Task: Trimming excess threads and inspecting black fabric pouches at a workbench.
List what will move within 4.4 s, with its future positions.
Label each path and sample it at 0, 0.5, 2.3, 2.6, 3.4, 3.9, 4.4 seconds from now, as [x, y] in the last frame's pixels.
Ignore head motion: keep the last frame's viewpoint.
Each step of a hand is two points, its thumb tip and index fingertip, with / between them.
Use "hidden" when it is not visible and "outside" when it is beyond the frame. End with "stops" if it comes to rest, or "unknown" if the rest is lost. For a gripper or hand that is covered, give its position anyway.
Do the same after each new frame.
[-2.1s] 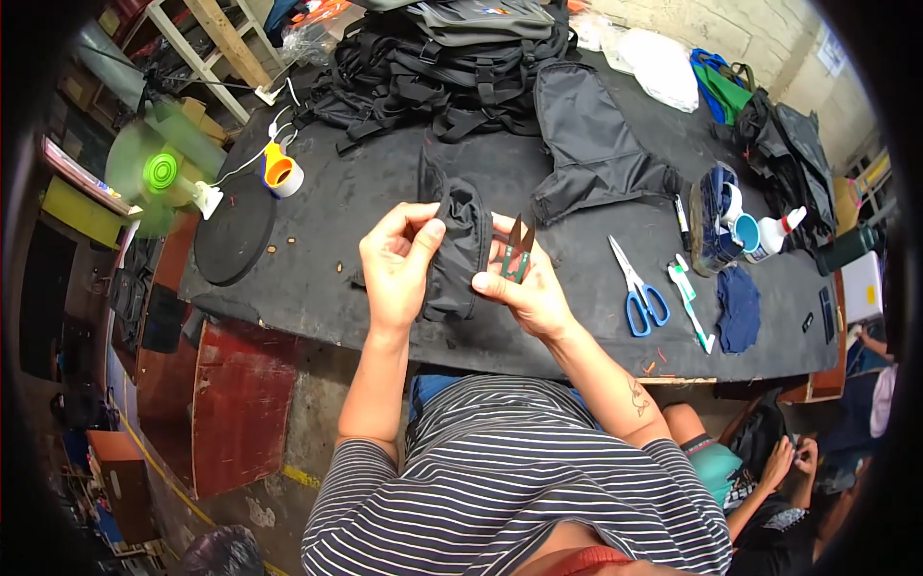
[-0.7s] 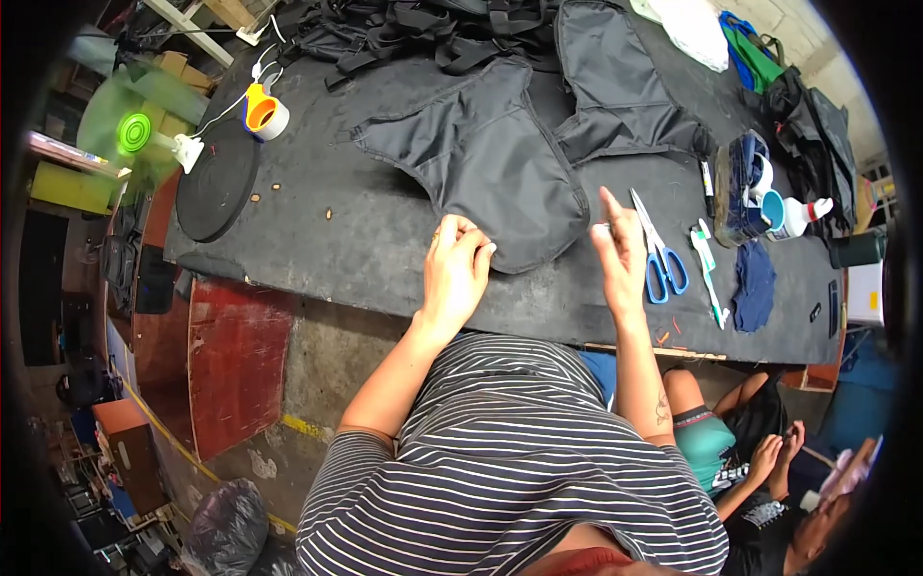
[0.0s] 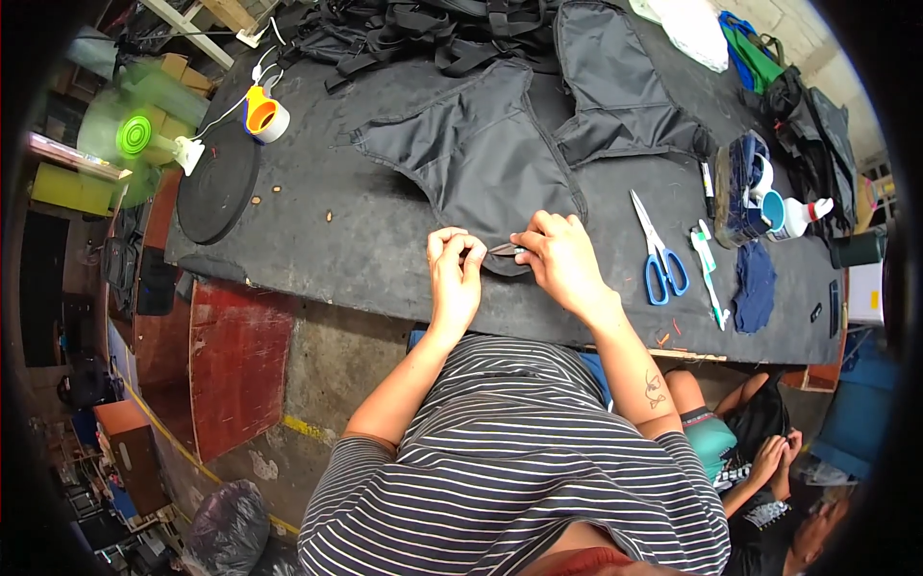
black fabric pouch: [483, 166] [488, 164] [477, 161] [477, 161] [497, 184] [515, 241] [516, 236]
green thread snips: [511, 249] [628, 228] [583, 274] [601, 269] [633, 239] [616, 216] [582, 200]
left hand: [478, 248]/[479, 250] [540, 290]/[523, 238] [593, 299]/[590, 286] [593, 316]/[613, 292] [507, 134]/[499, 99] [537, 201]/[547, 174] [537, 174]/[533, 175]
right hand: [524, 255]/[517, 241] [617, 237]/[587, 222] [619, 255]/[551, 251] [633, 259]/[576, 233] [619, 241]/[625, 217] [605, 229]/[618, 201] [586, 212]/[591, 195]

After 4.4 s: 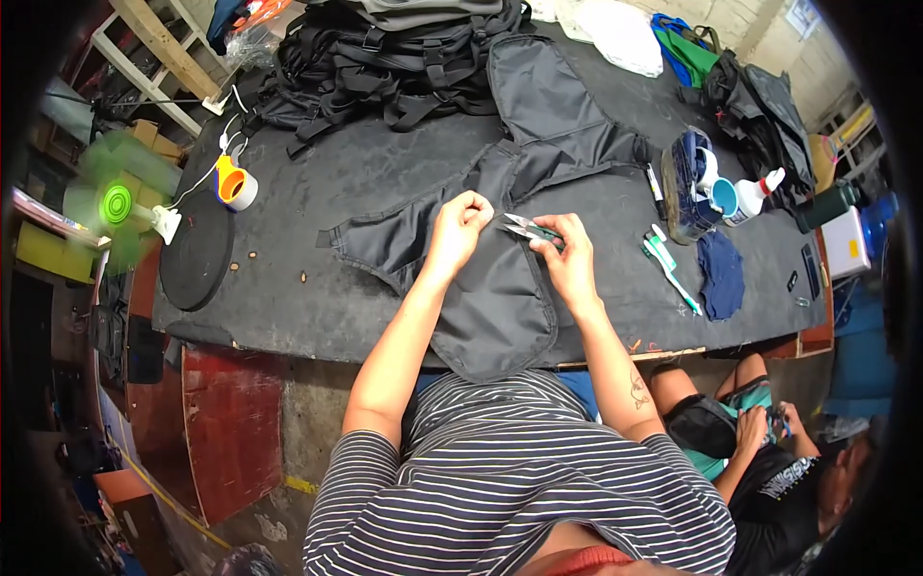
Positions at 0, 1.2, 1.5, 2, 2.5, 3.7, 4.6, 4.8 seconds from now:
black fabric pouch: [476, 274] [466, 286] [472, 288] [469, 286] [470, 285] [475, 237] [511, 257] [510, 259]
green thread snips: [532, 230] [534, 214] [546, 211] [542, 217] [555, 199] [626, 199] [552, 193] [494, 188]
left hand: [488, 213]/[485, 215] [490, 212]/[493, 199] [510, 214]/[513, 206] [512, 186]/[512, 190] [527, 186]/[524, 195] [342, 183]/[325, 172] [411, 184]/[414, 167] [407, 183]/[410, 179]
right hand: [538, 241]/[540, 224] [518, 220]/[523, 223] [520, 224]/[525, 221] [525, 230]/[531, 222] [567, 210]/[571, 191] [588, 198]/[611, 183] [532, 189]/[534, 172] [486, 198]/[491, 178]

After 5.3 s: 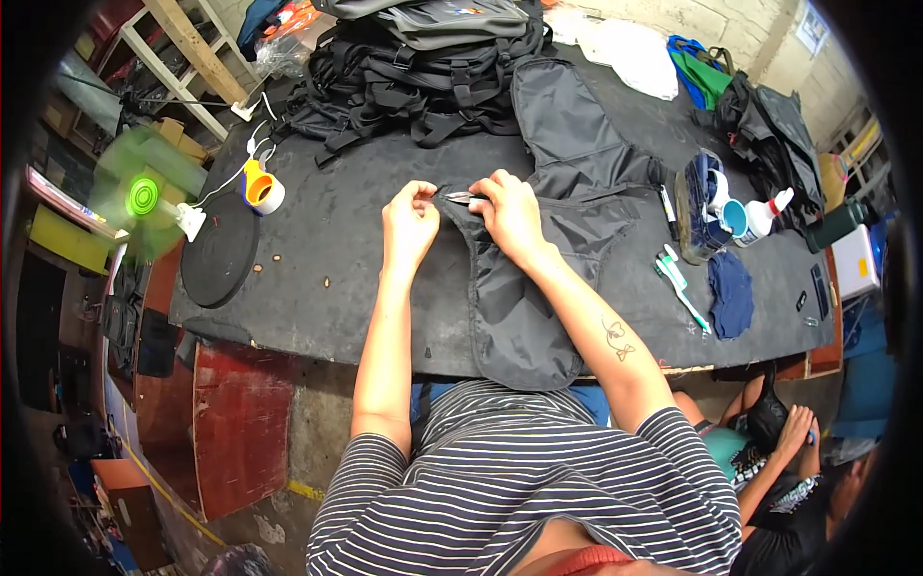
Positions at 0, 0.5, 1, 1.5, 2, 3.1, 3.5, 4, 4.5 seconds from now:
black fabric pouch: [522, 279] [523, 280] [522, 280] [525, 279] [525, 274] [528, 216] [520, 218] [481, 260] [469, 273]
green thread snips: [466, 197] [461, 196] [462, 197] [465, 198] [522, 174] [666, 182] [569, 167] [430, 162] [393, 184]
left hand: [427, 200]/[430, 191] [433, 196]/[430, 194] [432, 194]/[430, 194] [426, 205]/[428, 192] [410, 193]/[409, 194] [356, 122]/[364, 132] [393, 125]/[402, 140] [376, 150]/[384, 162] [359, 171]/[366, 181]
right hand: [473, 203]/[477, 192] [469, 201]/[473, 192] [470, 205]/[475, 195] [473, 207]/[478, 198] [517, 193]/[536, 168] [629, 174]/[645, 179] [611, 162]/[633, 134] [440, 173]/[434, 150] [409, 191]/[400, 174]

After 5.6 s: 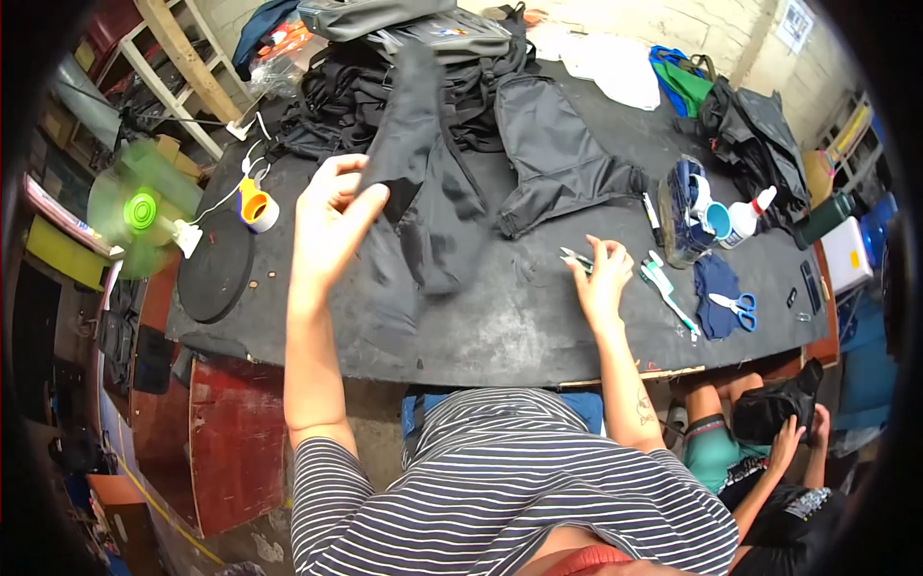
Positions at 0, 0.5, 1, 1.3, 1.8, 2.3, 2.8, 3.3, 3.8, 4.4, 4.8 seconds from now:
black fabric pouch: [421, 202] [505, 230] [492, 244] [477, 253] [472, 274] [480, 301] [488, 310] [639, 282] [786, 352] [762, 277] [758, 282]
blue-handled scissors: [734, 305] [734, 305] [734, 305] [734, 305] [734, 305] [734, 305] [734, 305] [734, 305] [734, 305] [734, 305] [746, 322]
left hand: [386, 192]/[381, 193] [478, 244]/[480, 232] [497, 252]/[487, 260] [509, 287]/[484, 274] [501, 312]/[484, 305] [429, 251]/[443, 237] [412, 260]/[425, 254] [440, 287]/[432, 264] [449, 290]/[439, 265] [445, 290]/[437, 266] [449, 284]/[441, 260]
right hand: [571, 263]/[589, 239] [589, 224]/[561, 198] [535, 258]/[552, 218] [521, 285]/[544, 232] [537, 280]/[546, 250] [542, 287]/[537, 274] [520, 304]/[506, 277] [706, 305]/[694, 283] [803, 372]/[811, 360] [751, 333]/[754, 324] [743, 335]/[748, 328]

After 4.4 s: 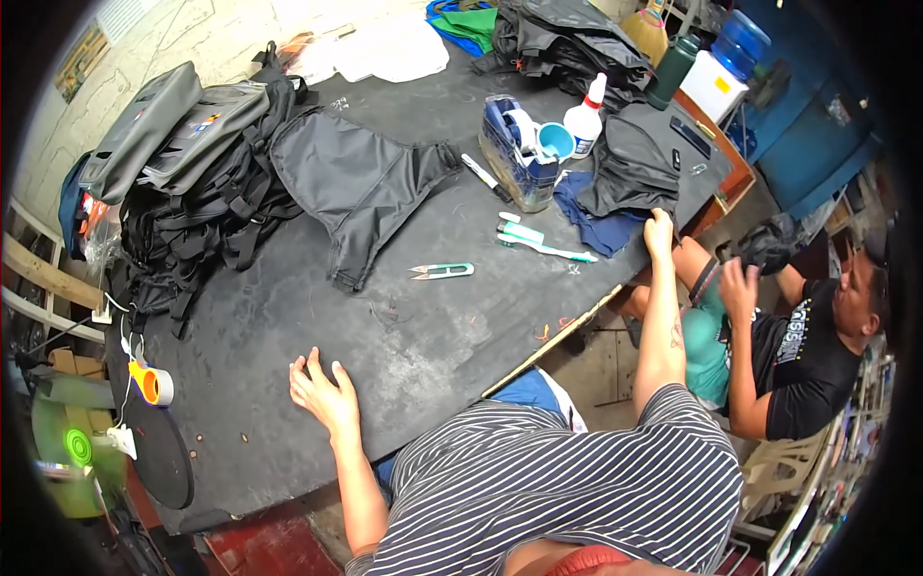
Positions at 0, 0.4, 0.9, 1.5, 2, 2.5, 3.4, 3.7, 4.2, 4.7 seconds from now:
black fabric pouch: [358, 184] [358, 184] [358, 184] [318, 239] [307, 310] [300, 316] stops
blue-handled scissors: [640, 216] [639, 224] [628, 246] [586, 309] [418, 367] [407, 384] [402, 383] [398, 384] [395, 385] [353, 410]
left hand: [335, 368]/[314, 352] [334, 361]/[314, 345] [363, 244]/[355, 227] [292, 286]/[275, 239] [369, 346]/[401, 345] [392, 322]/[389, 316] [399, 329]/[393, 325] [398, 329]/[395, 328] [397, 330]/[393, 326] [399, 355]/[406, 348]
right hand: [653, 219]/[651, 208] [646, 225]/[648, 214] [651, 252]/[652, 236] [622, 304]/[617, 283] [521, 332]/[484, 340] [464, 371]/[473, 375] [449, 381]/[462, 379] [451, 386]/[464, 378] [448, 378]/[461, 376] [482, 359]/[494, 361]

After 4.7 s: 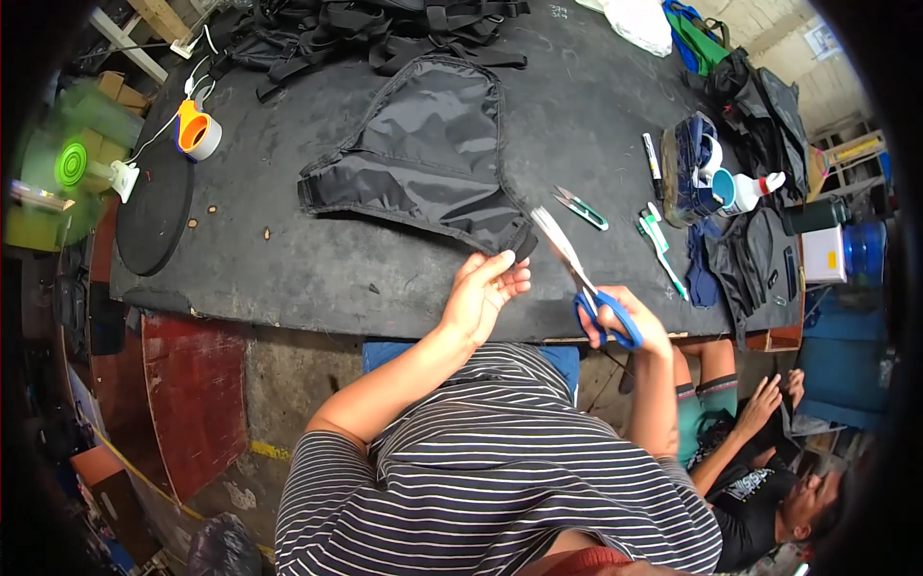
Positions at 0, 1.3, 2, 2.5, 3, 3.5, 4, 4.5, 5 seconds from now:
blue-handled scissors: [586, 285] [580, 276] [565, 269] [562, 272] [562, 271] [564, 272] [564, 270] [572, 283] [609, 302]
left hand: [505, 253]/[512, 251] [506, 273]/[509, 273] [506, 273]/[511, 271] [505, 276]/[509, 276] [504, 277]/[510, 276] [505, 277]/[512, 277] [505, 278]/[512, 278] [506, 291]/[515, 304] [352, 155]/[327, 178]
right hand: [591, 311]/[587, 320] [588, 295]/[613, 302] [575, 286]/[595, 289] [580, 296]/[591, 297] [576, 295]/[596, 291] [583, 302]/[597, 295] [576, 292]/[599, 289] [586, 308]/[600, 304] [618, 334]/[623, 326]

